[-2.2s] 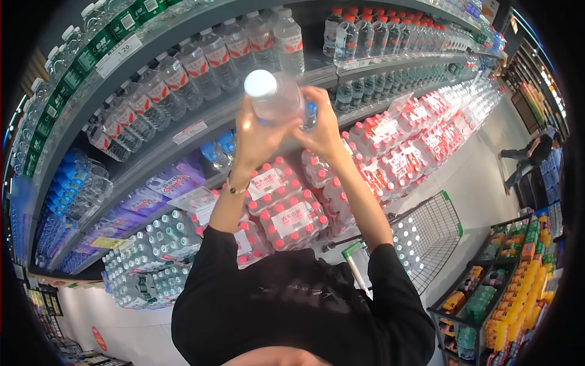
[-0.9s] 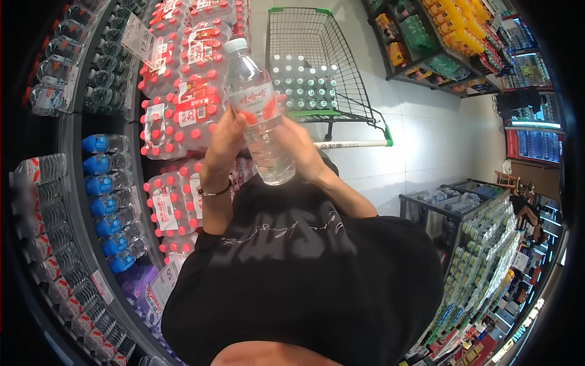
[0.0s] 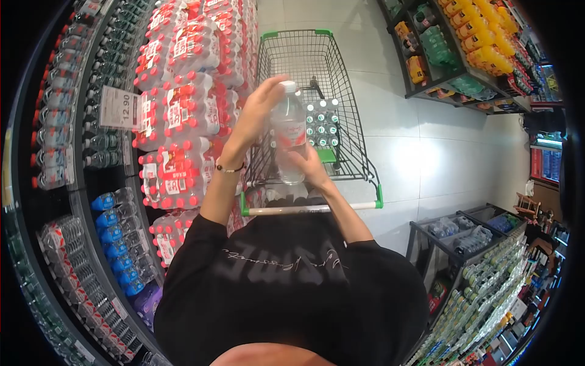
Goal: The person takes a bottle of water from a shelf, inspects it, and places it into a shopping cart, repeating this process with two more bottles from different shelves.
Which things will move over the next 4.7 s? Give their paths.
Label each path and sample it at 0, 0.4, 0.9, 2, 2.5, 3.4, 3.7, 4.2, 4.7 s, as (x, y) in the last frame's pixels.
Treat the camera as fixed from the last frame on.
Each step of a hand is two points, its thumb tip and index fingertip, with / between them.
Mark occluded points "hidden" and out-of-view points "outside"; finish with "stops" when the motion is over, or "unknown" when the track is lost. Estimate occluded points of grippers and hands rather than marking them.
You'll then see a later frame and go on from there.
clear water bottle with red-white label: (290, 133) (318, 73) (312, 93) (309, 98) (310, 98) (309, 94) (309, 94) hidden hidden
wire shopping cart with green trim: (309, 117) (309, 117) (309, 117) (309, 117) (309, 117) (309, 117) (309, 117) (300, 119) (300, 127)
left hand: (282, 86)/(289, 78) (324, 65)/(320, 53) (312, 89)/(316, 81) (313, 95)/(311, 85) (312, 96)/(311, 87) (312, 120)/(310, 111) (302, 168)/(304, 169) (291, 209)/(288, 207) (308, 220)/(292, 215)
right hand: (288, 153)/(286, 134) (313, 90)/(319, 81) (312, 98)/(309, 88) (312, 93)/(310, 92) (308, 88)/(311, 93) (321, 87)/(320, 87) (316, 130)/(313, 129) (314, 211)/(320, 207) (322, 218)/(325, 211)

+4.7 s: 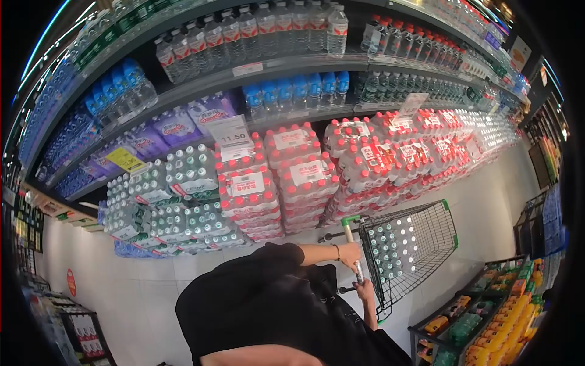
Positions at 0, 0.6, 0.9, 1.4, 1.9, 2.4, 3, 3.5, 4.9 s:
clear water bottle with red-white label: (337, 32) (337, 32) (337, 32) (337, 32) (337, 32) (338, 27) (371, 41) (428, 172) (436, 225)
wire shopping cart with green trim: (402, 247) (394, 251) (394, 250) (394, 250) (397, 261) stops
left hand: (353, 273)/(351, 259) (336, 283)/(336, 267) (337, 282)/(338, 266) (350, 208)/(349, 207) (330, 40)/(329, 36) (331, 33)/(325, 32) (346, 48)/(348, 36) (381, 207)/(388, 161) (408, 211)/(415, 227)
right hand: (353, 284)/(358, 285) (341, 293)/(347, 293) (340, 291)/(347, 292) (345, 272)/(351, 272) (346, 52)/(351, 45) (330, 39)/(344, 34) (365, 43)/(366, 42) (426, 187)/(423, 149) (454, 238)/(445, 211)

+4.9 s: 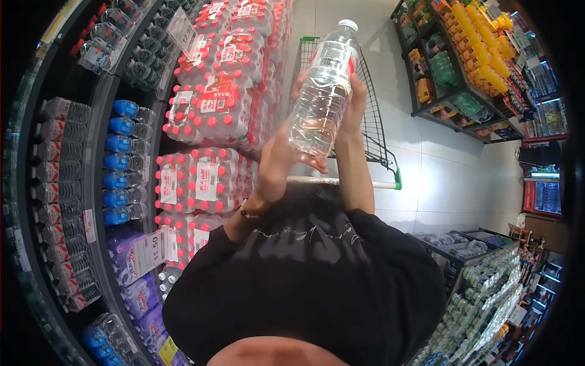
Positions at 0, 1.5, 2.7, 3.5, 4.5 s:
clear water bottle with red-white label: (324, 90) (299, 106) (372, 62) (348, 84) (351, 78)
left hand: (283, 131)/(312, 119) (280, 141)/(305, 129) (369, 82)/(366, 71) (346, 95)/(345, 88) (349, 88)/(351, 77)
right hand: (358, 72)/(314, 61) (297, 105)/(313, 102) (373, 63)/(371, 56) (346, 92)/(344, 84) (345, 94)/(345, 82)

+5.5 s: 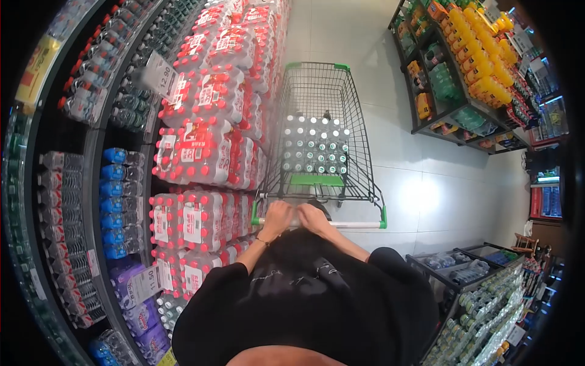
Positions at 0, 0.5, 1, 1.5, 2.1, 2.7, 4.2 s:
clear water bottle with red-white label: (87, 318) (87, 318) (87, 318) (87, 318) (87, 318) (87, 318) (108, 352)
wire shopping cart with green trim: (318, 142) (309, 156) (302, 158) (304, 161) (303, 166) stops
left hand: (292, 211)/(290, 207) (286, 217)/(281, 221) (286, 219)/(282, 221) (288, 227)/(274, 219) (273, 226)/(271, 224) (124, 340)/(127, 333) (115, 360)/(108, 358)
right hand: (300, 212)/(299, 208) (294, 215)/(299, 218) (293, 212)/(299, 212) (275, 212)/(279, 214) (269, 217)/(274, 213) (149, 304)/(150, 303) (120, 353)/(99, 347)

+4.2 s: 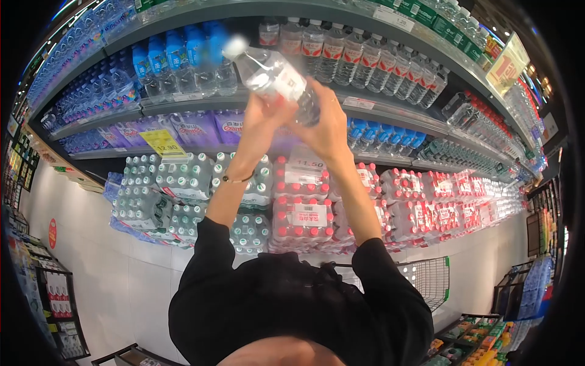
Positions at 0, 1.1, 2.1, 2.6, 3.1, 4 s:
clear water bottle with red-white label: (274, 81) (435, 278) (447, 266) (450, 270) (464, 323) (436, 306)
left hand: (298, 106)/(284, 81) (429, 275)/(434, 260) (443, 260)/(449, 253) (445, 258)/(459, 265) (455, 328)/(472, 307) (425, 309)/(440, 296)
right hand: (287, 115)/(312, 78) (449, 290)/(432, 287) (435, 297)/(454, 282) (432, 299)/(452, 288) (449, 337)/(452, 321) (442, 320)/(445, 313)

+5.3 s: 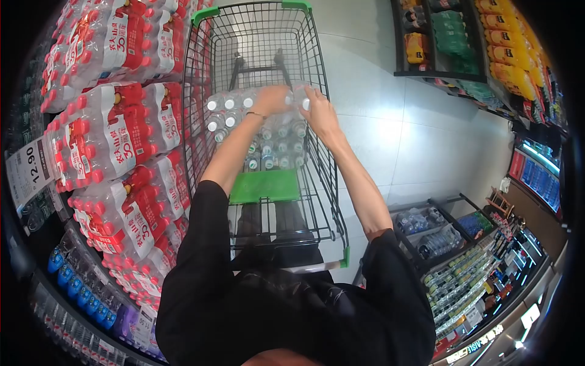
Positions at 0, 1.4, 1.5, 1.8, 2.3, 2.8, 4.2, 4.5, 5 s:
wire shopping cart with green trim: (261, 128) (261, 128) (261, 128) (261, 128) (261, 128) (261, 128) (254, 149) (249, 160) (248, 185)
left hand: (292, 109)/(290, 89) (284, 105)/(286, 87) (283, 104)/(285, 89) (283, 105)/(285, 88) (271, 109)/(265, 89) (263, 120)/(258, 105) (233, 264)/(233, 262) (235, 268)/(232, 264) (248, 282)/(235, 270)
right hand: (301, 107)/(306, 87) (297, 96)/(297, 91) (296, 94)/(296, 90) (297, 102)/(297, 95) (305, 116)/(305, 108) (302, 117)/(301, 117) (289, 171)/(288, 152) (286, 264)/(283, 258) (311, 258)/(321, 256)

